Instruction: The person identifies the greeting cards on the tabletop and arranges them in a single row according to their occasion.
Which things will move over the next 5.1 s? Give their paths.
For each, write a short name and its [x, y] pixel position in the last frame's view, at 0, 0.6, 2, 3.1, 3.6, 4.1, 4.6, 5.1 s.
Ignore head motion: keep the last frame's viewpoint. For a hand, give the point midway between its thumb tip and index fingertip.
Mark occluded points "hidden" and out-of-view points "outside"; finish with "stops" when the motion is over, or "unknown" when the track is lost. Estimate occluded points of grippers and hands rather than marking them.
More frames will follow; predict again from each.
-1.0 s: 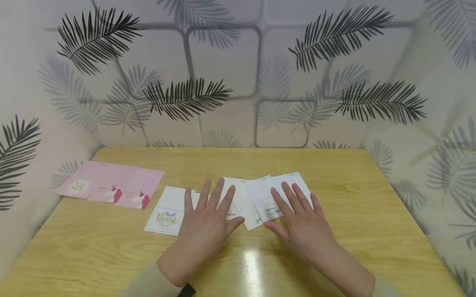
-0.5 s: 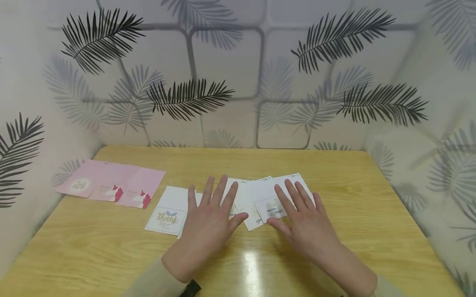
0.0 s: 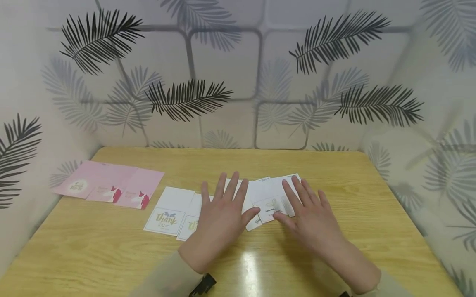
white greeting card with gold heart: [288, 193] [288, 193] [288, 193] [288, 193] [288, 193] [296, 196] [295, 196] [301, 190]
right hand: [277, 194] [291, 190] [308, 192] [308, 197] [308, 196] [309, 195] [311, 195] [316, 191]

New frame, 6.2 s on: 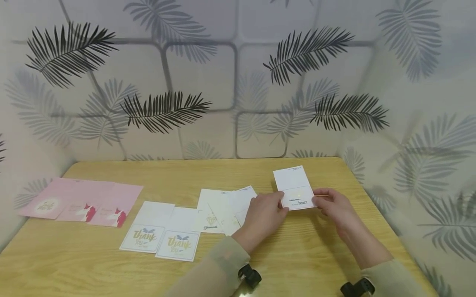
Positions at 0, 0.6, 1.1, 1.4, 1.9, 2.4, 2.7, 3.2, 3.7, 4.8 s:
white greeting card with gold heart: [295, 188] [309, 185] [316, 183] [322, 183] [329, 185] [332, 186] [331, 185] [333, 183] [339, 180] [339, 179]
left hand: [283, 199] [297, 199] [306, 194] [310, 195] [318, 200] [321, 203] [322, 204] [325, 201] [330, 199] [327, 194]
right hand: [308, 192] [323, 189] [329, 188] [335, 189] [341, 190] [345, 191] stops

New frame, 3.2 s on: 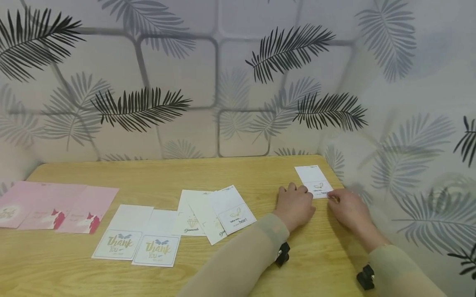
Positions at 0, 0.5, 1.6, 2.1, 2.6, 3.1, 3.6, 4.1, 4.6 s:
left hand: [307, 199] [312, 197] [310, 192] [283, 182] [248, 182] [226, 187] [219, 196] stops
right hand: [324, 194] [326, 193] [326, 192] [314, 187] [284, 186] [264, 193] [251, 195] [248, 196] [246, 198]

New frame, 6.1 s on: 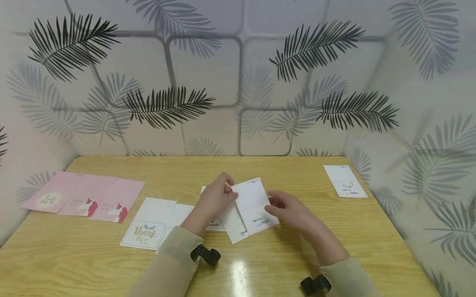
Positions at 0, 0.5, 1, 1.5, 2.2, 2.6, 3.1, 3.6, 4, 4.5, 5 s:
white greeting card with gold heart: [255, 205] [250, 198] [253, 190] [265, 177] [268, 174] [272, 176] [288, 173] [303, 175] [311, 175] [316, 177] [316, 181]
left hand: [237, 186] [233, 179] [233, 176] [248, 187] [255, 190] [261, 189] [273, 182] [287, 183] [295, 185] [301, 188] [301, 189]
right hand: [265, 197] [267, 197] [272, 194] [279, 187] [282, 185] [287, 184] [300, 183] [314, 184] [323, 183] [328, 186] [329, 189]

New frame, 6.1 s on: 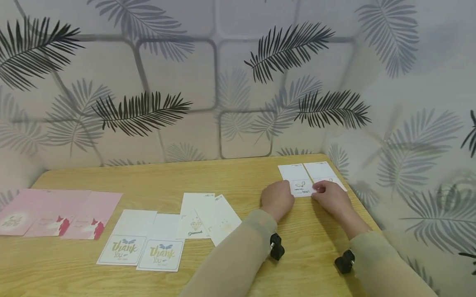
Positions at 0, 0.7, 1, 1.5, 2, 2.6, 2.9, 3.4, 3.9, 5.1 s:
cream greeting card with gold diamond: [222, 218] [222, 218] [222, 218] [222, 218] [222, 218] [222, 218] [222, 218] [222, 218] [222, 218] [215, 234]
left hand: [285, 191] [285, 192] [286, 191] [284, 185] [268, 179] [242, 181] [228, 185] [210, 195] [203, 200] [205, 207]
right hand: [309, 188] [309, 189] [309, 189] [310, 186] [294, 183] [265, 186] [252, 193] [240, 201] [235, 205] [233, 211]

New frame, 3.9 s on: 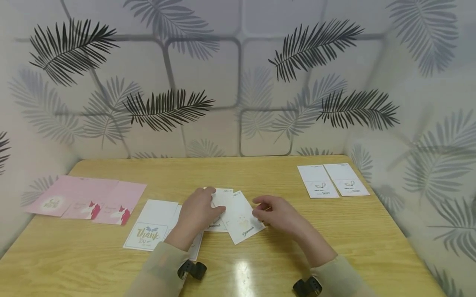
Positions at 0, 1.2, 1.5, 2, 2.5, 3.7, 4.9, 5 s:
cream greeting card with gold diamond: [241, 217] [243, 221] [243, 221] [243, 220] [241, 216] [240, 204] [253, 187] [253, 187]
left hand: [222, 196] [224, 203] [224, 203] [223, 195] [222, 188] [219, 180] [238, 193] [239, 193]
right hand: [253, 203] [251, 208] [251, 208] [251, 207] [253, 204] [259, 202] [268, 191] [268, 191]

